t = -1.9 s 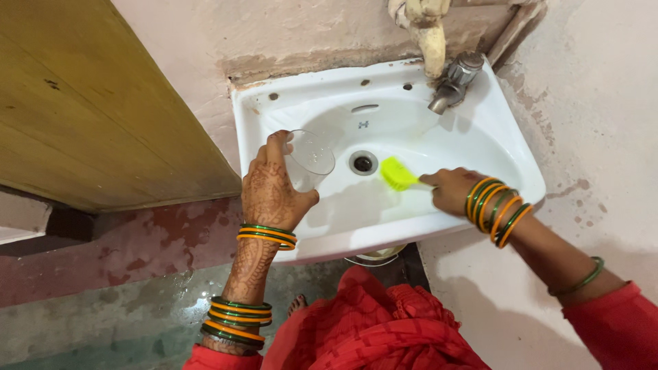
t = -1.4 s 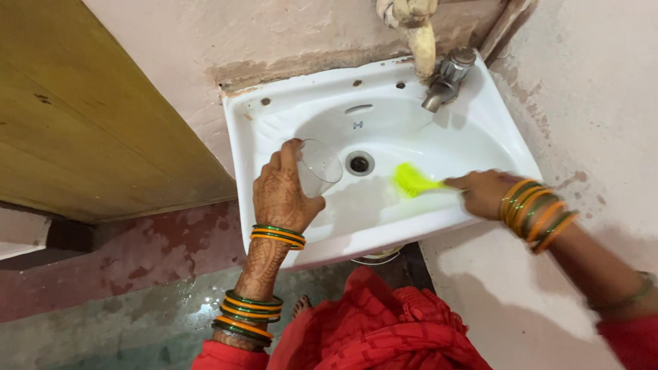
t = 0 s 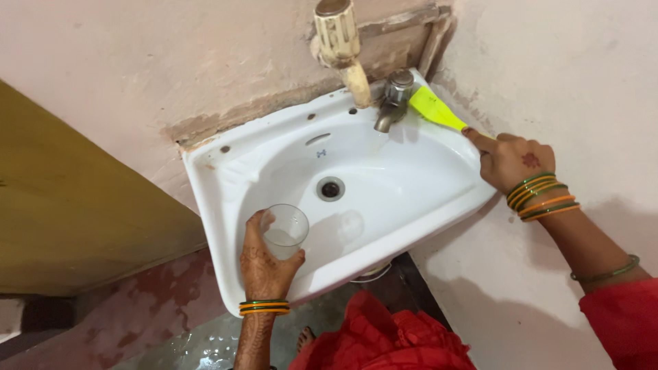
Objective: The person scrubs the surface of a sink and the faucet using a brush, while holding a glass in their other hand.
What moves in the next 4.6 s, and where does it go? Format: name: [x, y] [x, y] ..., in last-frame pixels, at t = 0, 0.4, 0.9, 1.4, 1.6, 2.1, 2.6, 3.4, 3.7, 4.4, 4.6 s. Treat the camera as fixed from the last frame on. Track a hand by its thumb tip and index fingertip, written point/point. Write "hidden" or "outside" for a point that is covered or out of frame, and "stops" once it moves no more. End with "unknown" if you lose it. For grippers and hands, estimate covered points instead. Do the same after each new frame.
clear drinking glass: [284, 230] [280, 231] [280, 233] [281, 234] [284, 235] [286, 228] [288, 227] [283, 232] [277, 231] [170, 252] [162, 251]
neon yellow scrub brush: [444, 116] [471, 128] [449, 112] [437, 88] [460, 116] [465, 143] [496, 184] [483, 250] [484, 186] [332, 232] [326, 245]
left hand: [303, 253]/[264, 211] [302, 254]/[260, 214] [304, 254]/[260, 217] [303, 255]/[260, 217] [306, 256]/[264, 218] [306, 250]/[266, 212] [307, 249]/[268, 212] [303, 253]/[262, 217] [301, 251]/[256, 217] [224, 254]/[144, 238] [210, 257]/[124, 240]
right hand: [490, 151]/[465, 131] [508, 168]/[495, 144] [475, 157]/[464, 129] [459, 120]/[455, 97] [486, 159]/[481, 130] [508, 184]/[490, 158] [536, 228]/[515, 197] [443, 248]/[423, 225] [492, 192]/[477, 172] [370, 227]/[348, 216] [374, 252]/[349, 235]

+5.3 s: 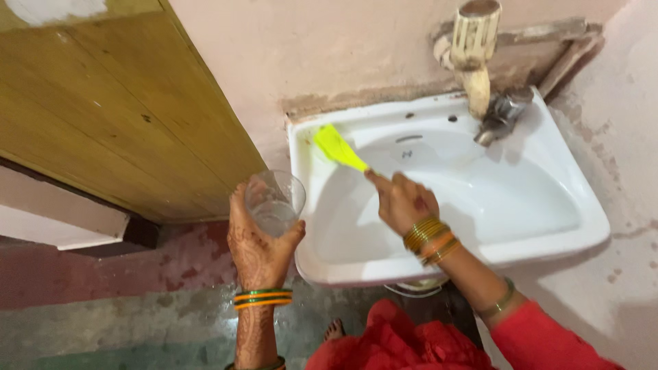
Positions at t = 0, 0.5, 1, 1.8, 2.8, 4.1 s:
clear drinking glass: [275, 203] [278, 187] [329, 157] [391, 127] [346, 124] [264, 173]
neon yellow scrub brush: [347, 156] [332, 163] [410, 146] [425, 150] [371, 125] [457, 144]
left hand: [301, 223]/[249, 181] [301, 209]/[251, 165] [338, 188]/[310, 133] [382, 155]/[377, 105] [349, 146]/[332, 97] [291, 190]/[234, 152]
right hand: [385, 188]/[369, 173] [372, 202]/[355, 183] [440, 185]/[423, 163] [449, 203]/[439, 174] [401, 170]/[389, 148] [478, 185]/[471, 165]

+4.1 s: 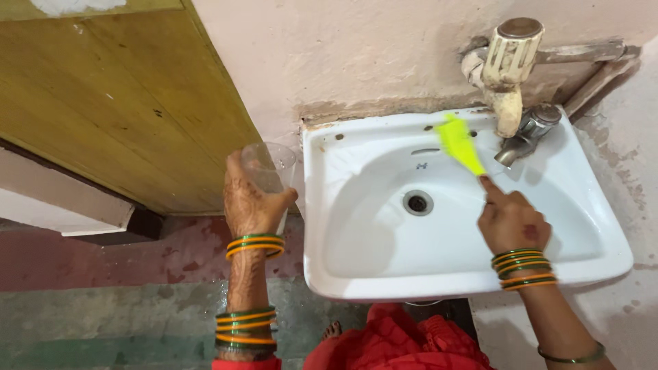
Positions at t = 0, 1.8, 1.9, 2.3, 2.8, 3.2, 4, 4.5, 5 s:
clear drinking glass: [269, 172] [343, 160] [342, 159] [348, 151] [354, 156] [351, 157] [343, 160] [328, 169] [335, 172]
neon yellow scrub brush: [466, 154] hidden [406, 171] [455, 196] [408, 194] [405, 223] [473, 205] [385, 239] [455, 226]
left hand: [295, 190]/[241, 149] [362, 189]/[312, 142] [362, 188]/[314, 141] [368, 183]/[319, 137] [382, 170]/[334, 134] [378, 172]/[330, 137] [360, 188]/[312, 148] [348, 196]/[303, 159] [355, 199]/[314, 163]

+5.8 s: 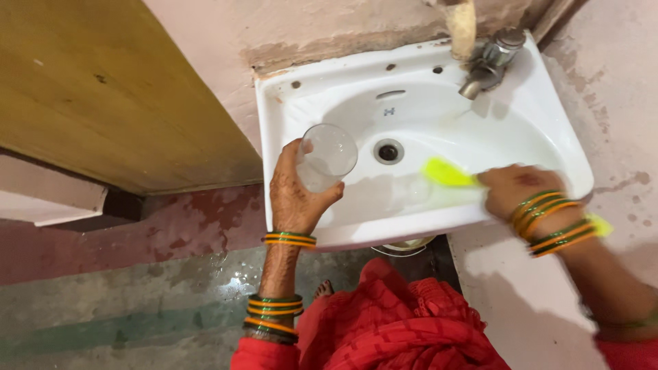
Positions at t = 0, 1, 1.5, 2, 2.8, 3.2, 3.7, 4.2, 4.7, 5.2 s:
clear drinking glass: [326, 157] [320, 168] [319, 167] [323, 159] [327, 161] [322, 161] [331, 160] [365, 160] [414, 164] [373, 162]
neon yellow scrub brush: [458, 178] [379, 197] [415, 149] [425, 174] [454, 186] [403, 198] [417, 205] [531, 183] [487, 199] [414, 218]
left hand: [341, 186]/[305, 142] [338, 197]/[305, 154] [340, 197]/[306, 153] [344, 189]/[309, 150] [346, 192]/[311, 151] [343, 193]/[309, 152] [348, 193]/[317, 149] [375, 194]/[346, 143] [414, 200]/[393, 142] [376, 198]/[349, 145]
right hand: [497, 193]/[477, 180] [416, 209]/[402, 192] [431, 158]/[430, 159] [445, 193]/[441, 186] [487, 199]/[471, 182] [438, 212]/[424, 196] [455, 219]/[441, 204] [563, 206]/[554, 187] [540, 238]/[529, 216] [456, 247]/[443, 219]

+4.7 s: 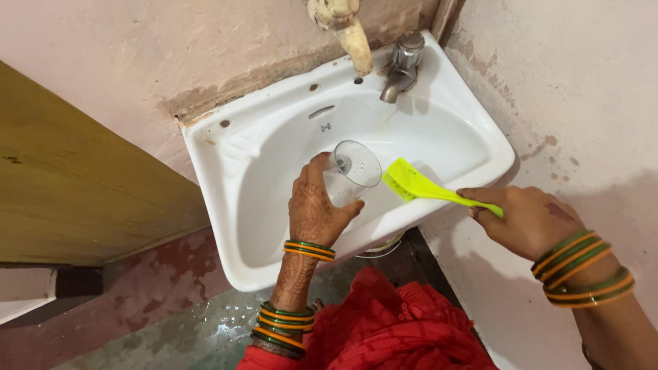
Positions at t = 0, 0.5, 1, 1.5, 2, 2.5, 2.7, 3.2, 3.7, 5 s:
clear drinking glass: [351, 172] [311, 180] [276, 187] [258, 188] [254, 182] [243, 160] [239, 152] [233, 144] [237, 140] [285, 140]
neon yellow scrub brush: [427, 188] [363, 224] [327, 214] [312, 182] [322, 169] [281, 160] [272, 165] [273, 153] [266, 153] [315, 123]
left hand: [360, 206]/[326, 155] [323, 213]/[285, 168] [294, 219]/[245, 178] [278, 220]/[224, 182] [277, 213]/[224, 178] [268, 189]/[210, 157] [267, 179]/[209, 148] [264, 170]/[203, 142] [266, 163]/[215, 145] [310, 145]/[260, 134]
right hand: [479, 214]/[467, 195] [406, 242]/[390, 218] [357, 221]/[343, 210] [339, 191]/[329, 179] [350, 173]/[341, 163] [329, 181]/[312, 168] [312, 182]/[296, 170] [309, 177]/[296, 157] [301, 175]/[287, 158] [352, 150]/[340, 133]

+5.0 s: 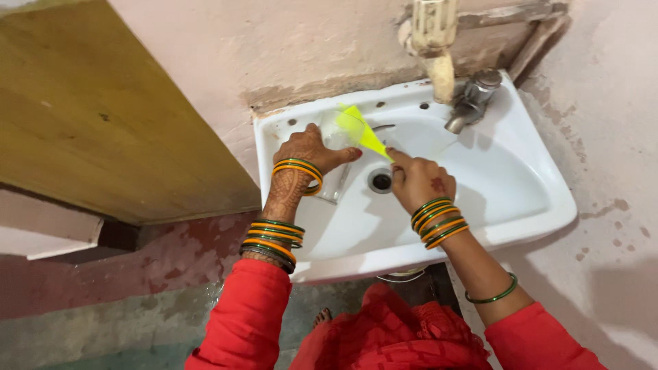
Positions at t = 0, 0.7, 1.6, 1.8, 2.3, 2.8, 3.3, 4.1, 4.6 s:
clear drinking glass: [335, 149] [357, 149] [272, 148] [277, 152] [283, 174] [283, 181] [290, 181] [300, 188] [296, 194]
neon yellow scrub brush: [367, 138] [382, 149] [425, 183] [400, 199] [443, 173] [380, 204] [353, 222] [484, 206] [524, 179]
left hand: [360, 158]/[312, 139] [381, 169]/[341, 131] [304, 173]/[255, 141] [310, 179]/[262, 146] [314, 198]/[267, 163] [315, 204]/[269, 168] [319, 204]/[273, 168] [326, 214]/[284, 174] [323, 220]/[282, 183]
right hand: [398, 170]/[389, 152] [411, 179]/[402, 160] [438, 197]/[443, 201] [421, 214]/[415, 201] [459, 191]/[459, 183] [414, 211]/[399, 199] [387, 233]/[371, 219] [544, 229]/[512, 201] [597, 189]/[585, 168]

